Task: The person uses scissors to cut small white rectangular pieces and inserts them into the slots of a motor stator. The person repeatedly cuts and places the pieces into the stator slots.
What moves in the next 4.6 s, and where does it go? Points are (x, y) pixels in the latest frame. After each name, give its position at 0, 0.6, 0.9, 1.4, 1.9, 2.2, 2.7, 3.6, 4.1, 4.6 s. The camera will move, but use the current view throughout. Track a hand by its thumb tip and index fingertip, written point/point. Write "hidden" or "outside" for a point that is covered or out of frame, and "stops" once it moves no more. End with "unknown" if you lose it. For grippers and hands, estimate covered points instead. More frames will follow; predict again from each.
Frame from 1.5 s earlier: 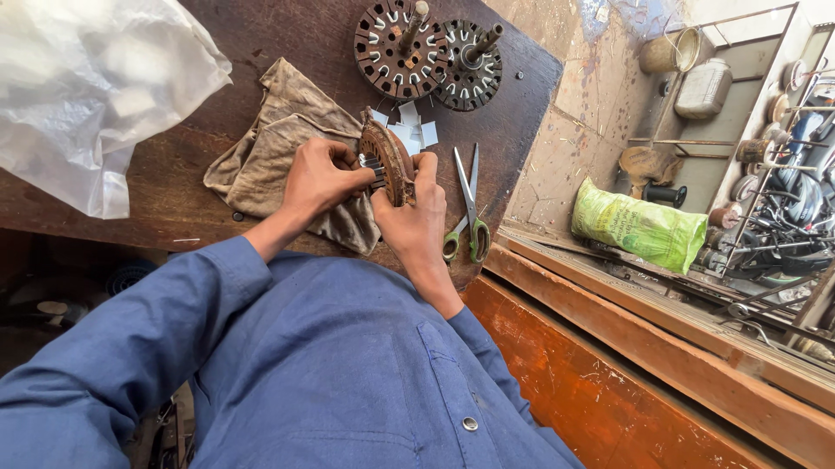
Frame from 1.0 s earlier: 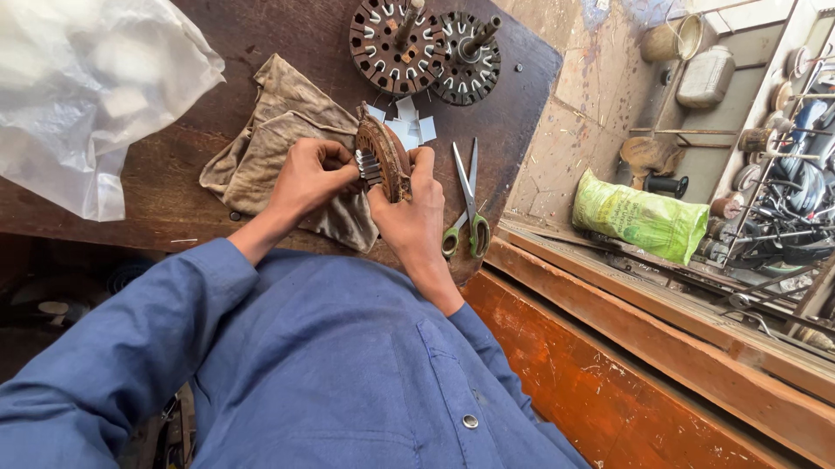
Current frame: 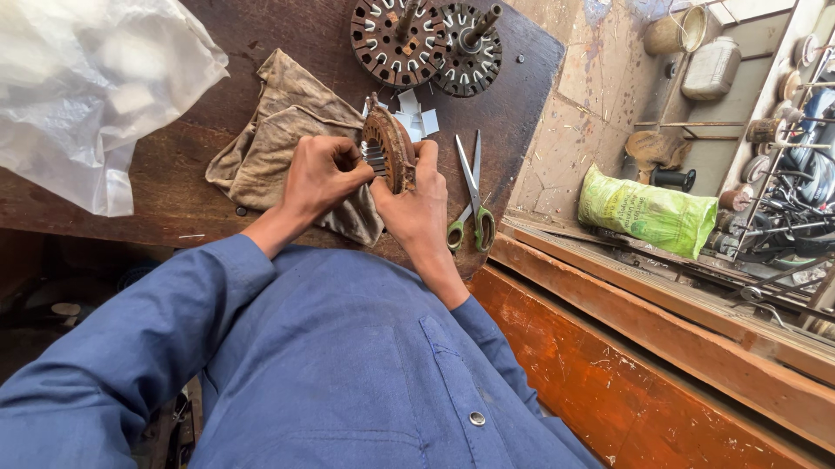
rusty ring-shaped motor stator: (388, 150) (393, 150) (373, 155) (348, 141) (348, 141) (358, 142) (419, 173) (435, 194) stops
small white insulation paper piece: hidden hidden hidden hidden hidden hidden (435, 133) (456, 149) (448, 153) (445, 152)
left hand: (365, 164)/(357, 167) (346, 152)/(350, 152) (334, 111)/(368, 95) (289, 79)/(358, 94) (287, 82)/(358, 93) (293, 87)/(363, 98) (387, 137)/(414, 103) (444, 150)/(444, 137) (430, 145)/(438, 147) (404, 120)/(420, 98)
right hand: (382, 172)/(404, 158) (384, 173)/(410, 154) (343, 210)/(396, 141) (360, 217)/(386, 158) (357, 223)/(378, 152) (393, 187)/(409, 151) (424, 143)/(440, 138) (458, 169)/(462, 155) (460, 175)/(460, 160) (446, 165)/(448, 162)

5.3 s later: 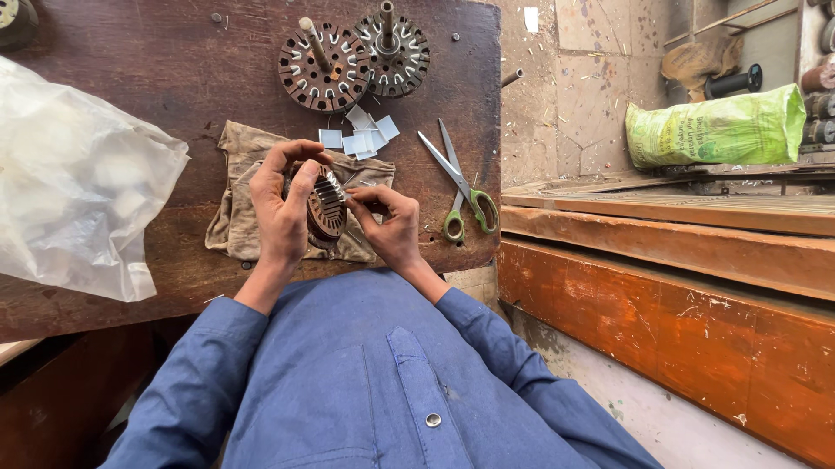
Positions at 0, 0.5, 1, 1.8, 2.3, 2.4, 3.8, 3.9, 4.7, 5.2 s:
rusty ring-shaped motor stator: (325, 205) (322, 209) (318, 208) (306, 206) (307, 205) (306, 205) (340, 191) stops
small white insulation paper piece: (342, 197) (337, 207) (334, 203) (334, 204) (326, 208) (323, 206) hidden hidden hidden hidden
left hand: (310, 163)/(319, 149) (314, 164)/(321, 152) (306, 161)/(314, 152) (287, 152)/(310, 153) (285, 148)/(311, 160) (277, 147)/(307, 160) (347, 121)/(338, 147) (346, 122)/(336, 150) (347, 128)/(336, 157) (344, 127)/(331, 156)
right hand: (350, 203)/(348, 196) (347, 220)/(347, 214) (344, 211)/(342, 207) (343, 210)/(350, 199) (338, 215)/(341, 196) stops

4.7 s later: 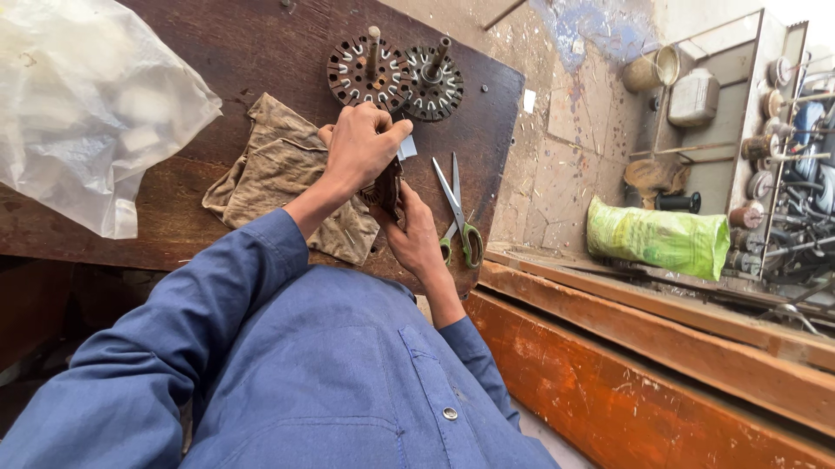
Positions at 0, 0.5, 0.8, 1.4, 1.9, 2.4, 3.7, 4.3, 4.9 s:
rusty ring-shaped motor stator: (388, 184) (384, 184) (378, 167) (373, 168) (368, 169) (337, 185) (323, 192) stops
left hand: (409, 130)/(388, 153) (408, 129)/(384, 150) (370, 134)/(372, 117) (352, 195)/(363, 116) (347, 188)/(360, 112) (325, 201)/(315, 103) (252, 204)/(290, 146) (259, 178)/(287, 144) (320, 204)/(318, 148)
right hand: (373, 210)/(385, 183) (370, 210)/(380, 185) (381, 203)/(391, 182) (376, 204)/(390, 184) (373, 204)/(387, 186) (327, 230)/(353, 170) (360, 204)/(363, 196) (355, 202)/(357, 203) (358, 200)/(358, 202)

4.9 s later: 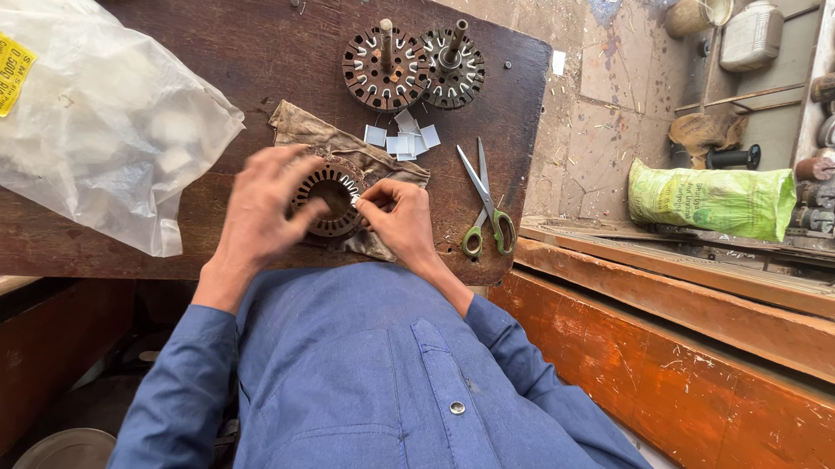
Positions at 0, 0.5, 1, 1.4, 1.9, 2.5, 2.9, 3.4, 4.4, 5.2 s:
rusty ring-shaped motor stator: (326, 198) (333, 200) (332, 197) (338, 197) (340, 195) (352, 202) (352, 202) (352, 202) (352, 202) hidden
green-handled scissors: (485, 202) (485, 202) (485, 202) (485, 202) (485, 202) (485, 202) (481, 199) (469, 213) (440, 242) (440, 242)
small white insulation paper piece: (356, 201) (386, 167) (406, 178) (416, 196) (419, 197) (407, 212) (415, 200) (432, 166) (449, 150) (436, 153)
left hand: (324, 210)/(315, 155) (347, 241)/(352, 164) (342, 201)/(339, 188) (350, 197)/(340, 191) (347, 197)/(341, 199) (403, 214)/(407, 204) (414, 201)/(425, 189) (432, 176)/(437, 134) (441, 141)/(456, 104) (451, 151)/(439, 89)
right hand: (361, 203)/(361, 205) (392, 172)/(393, 173) (418, 182)/(414, 171) (426, 200)/(424, 190) (429, 203)/(427, 192) (424, 219)/(428, 205) (473, 241)/(503, 223) (472, 261)/(468, 234) (497, 327)/(429, 269) (504, 324)/(428, 269)

